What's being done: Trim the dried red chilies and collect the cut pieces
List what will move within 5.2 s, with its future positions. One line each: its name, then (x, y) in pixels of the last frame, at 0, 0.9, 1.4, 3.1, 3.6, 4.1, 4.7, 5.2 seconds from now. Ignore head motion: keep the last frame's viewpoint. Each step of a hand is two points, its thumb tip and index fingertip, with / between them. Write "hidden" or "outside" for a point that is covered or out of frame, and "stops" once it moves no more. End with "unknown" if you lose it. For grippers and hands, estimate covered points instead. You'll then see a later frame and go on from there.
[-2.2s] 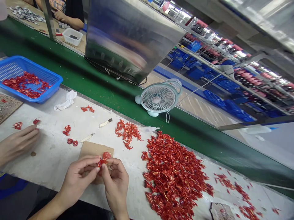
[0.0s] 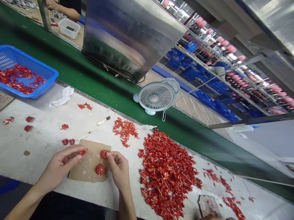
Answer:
red chili-like piece: (83, 152) (98, 163) (98, 161) hidden hidden hidden hidden hidden
red chili-like piece: (65, 142) (65, 142) (65, 142) (72, 145) (84, 150) (82, 152) (78, 152) (80, 154)
thin red sliver: (108, 155) (102, 160) (101, 159) hidden hidden hidden hidden hidden
thin red sliver: hidden hidden hidden hidden hidden (119, 175) (122, 177) (115, 160)
left hand: (82, 155)/(84, 148) (97, 166)/(99, 158) (97, 163)/(98, 156) (65, 147)/(63, 142) (76, 153)/(77, 148) (75, 156)/(77, 148) (76, 155)/(78, 148) (79, 158)/(82, 152)
right hand: (109, 152)/(107, 157) (105, 158)/(103, 164) (102, 162)/(101, 161) (139, 178)/(136, 176) (123, 179)/(122, 186) (124, 179)/(119, 177) (123, 177)/(124, 186) (114, 160)/(115, 164)

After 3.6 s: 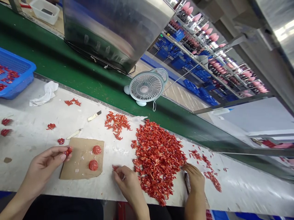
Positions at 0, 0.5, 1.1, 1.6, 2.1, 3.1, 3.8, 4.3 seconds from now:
red chili-like piece: (68, 152) (68, 153) (66, 153) (69, 155) (73, 158) (87, 162) (90, 163) (94, 163)
thin red sliver: hidden (113, 168) (116, 170) (107, 155) (101, 149) (99, 161) (95, 161) (97, 160)
left hand: (65, 154)/(66, 149) (64, 157)/(67, 148) (64, 157)/(67, 149) (67, 159)/(72, 151) (72, 161)/(77, 156) (85, 163)/(88, 158) (88, 166)/(91, 158) (90, 167)/(94, 162)
right hand: (117, 172)/(116, 178) (118, 171)/(113, 170) (116, 171)/(118, 178) (107, 156)/(108, 159) (104, 150)/(102, 152) (101, 159)/(102, 164) (95, 161)/(95, 165) (95, 163)/(98, 164)

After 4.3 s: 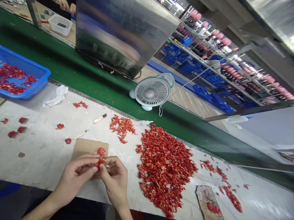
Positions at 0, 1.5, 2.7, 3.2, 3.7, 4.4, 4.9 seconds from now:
red chili-like piece: (68, 141) (72, 149) (76, 154) (77, 154) (81, 155) stops
thin red sliver: hidden hidden hidden hidden (115, 153) (106, 151) (104, 152)
left hand: (96, 167)/(99, 162) (72, 150)/(72, 147) (76, 155)/(79, 150) (77, 158)/(80, 149) (81, 158)/(85, 151) stops
right hand: (100, 163)/(103, 164) (121, 141)/(118, 137) (126, 153)/(122, 151) (124, 154)/(122, 154) (116, 151)/(115, 155) (106, 150)/(105, 154) (106, 150)/(104, 155)

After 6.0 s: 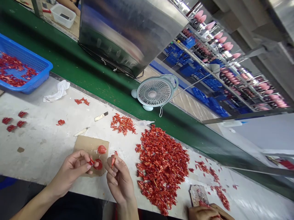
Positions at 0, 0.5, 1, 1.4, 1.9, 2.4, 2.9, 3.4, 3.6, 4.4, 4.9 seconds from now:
red chili-like piece: (92, 163) (91, 160) (97, 162) (98, 162) (97, 161) (100, 161) hidden hidden hidden hidden hidden
red chili-like piece: (61, 122) (61, 122) (61, 122) (61, 122) (61, 122) (61, 122) (61, 122) (62, 125) (69, 131) (74, 145) (71, 157)
thin red sliver: (113, 160) (112, 161) (103, 160) (102, 159) (101, 159) (103, 160) hidden hidden hidden hidden hidden
thin red sliver: hidden hidden hidden hidden hidden hidden hidden hidden hidden (118, 150) (108, 148)
left hand: (92, 162)/(89, 164) (93, 161)/(93, 160) (94, 164)/(97, 155) (95, 165)/(97, 156) (95, 163)/(97, 155) (97, 166)/(101, 160) (73, 141)/(77, 135) (63, 128)/(65, 123) (68, 135)/(70, 132) (72, 142)/(73, 140) (73, 142)/(74, 152)
right hand: (115, 159)/(116, 167) (114, 159)/(114, 167) (105, 160)/(103, 165) (104, 160)/(101, 164) (102, 162)/(99, 162) (103, 163)/(104, 162) (152, 169)/(157, 169) unknown

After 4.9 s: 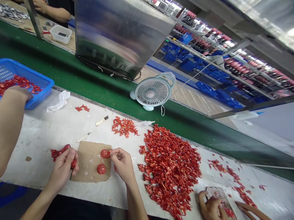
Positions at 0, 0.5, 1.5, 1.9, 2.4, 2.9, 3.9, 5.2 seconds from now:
red chili-like piece: (74, 163) (83, 159) (90, 161) (97, 164) (96, 163) (99, 164) hidden hidden
red chili-like piece: hidden hidden hidden hidden hidden hidden (66, 140) (86, 164)
thin red sliver: (110, 152) (109, 154) (108, 160) (101, 163) (100, 161) (102, 162) hidden hidden
left hand: (75, 149)/(77, 158) (85, 159)/(87, 154) (89, 164)/(91, 156) (95, 168)/(96, 162) (95, 167)/(95, 161) (96, 168)/(98, 163) (69, 144)/(67, 139) (87, 163)/(88, 161)
right hand: (111, 152)/(111, 155) (109, 153)/(109, 157) (110, 157)/(111, 164) (103, 161)/(103, 167) (102, 162)/(100, 165) (101, 165)/(102, 166) unknown

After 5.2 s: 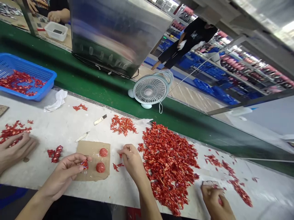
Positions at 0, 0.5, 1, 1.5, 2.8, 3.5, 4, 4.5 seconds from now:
red chili-like piece: (85, 164) (86, 158) (85, 158) (88, 160) (87, 162) (88, 159) stops
thin red sliver: hidden (121, 155) (122, 152) (110, 154) (106, 153) (109, 154) (107, 153) (106, 153)
left hand: (86, 162)/(87, 160) (84, 156)/(85, 156) (85, 162)/(85, 155) (87, 164)/(89, 158) (88, 164)/(91, 159) (87, 163)/(89, 158) (90, 162)/(91, 157) (90, 162)/(92, 157)
right hand: (125, 152)/(119, 153) (121, 156)/(121, 155) (124, 154)/(123, 157) (114, 154)/(112, 154) (108, 151)/(107, 155) (112, 153)/(112, 159) (109, 152)/(108, 157) (108, 152)/(107, 157)

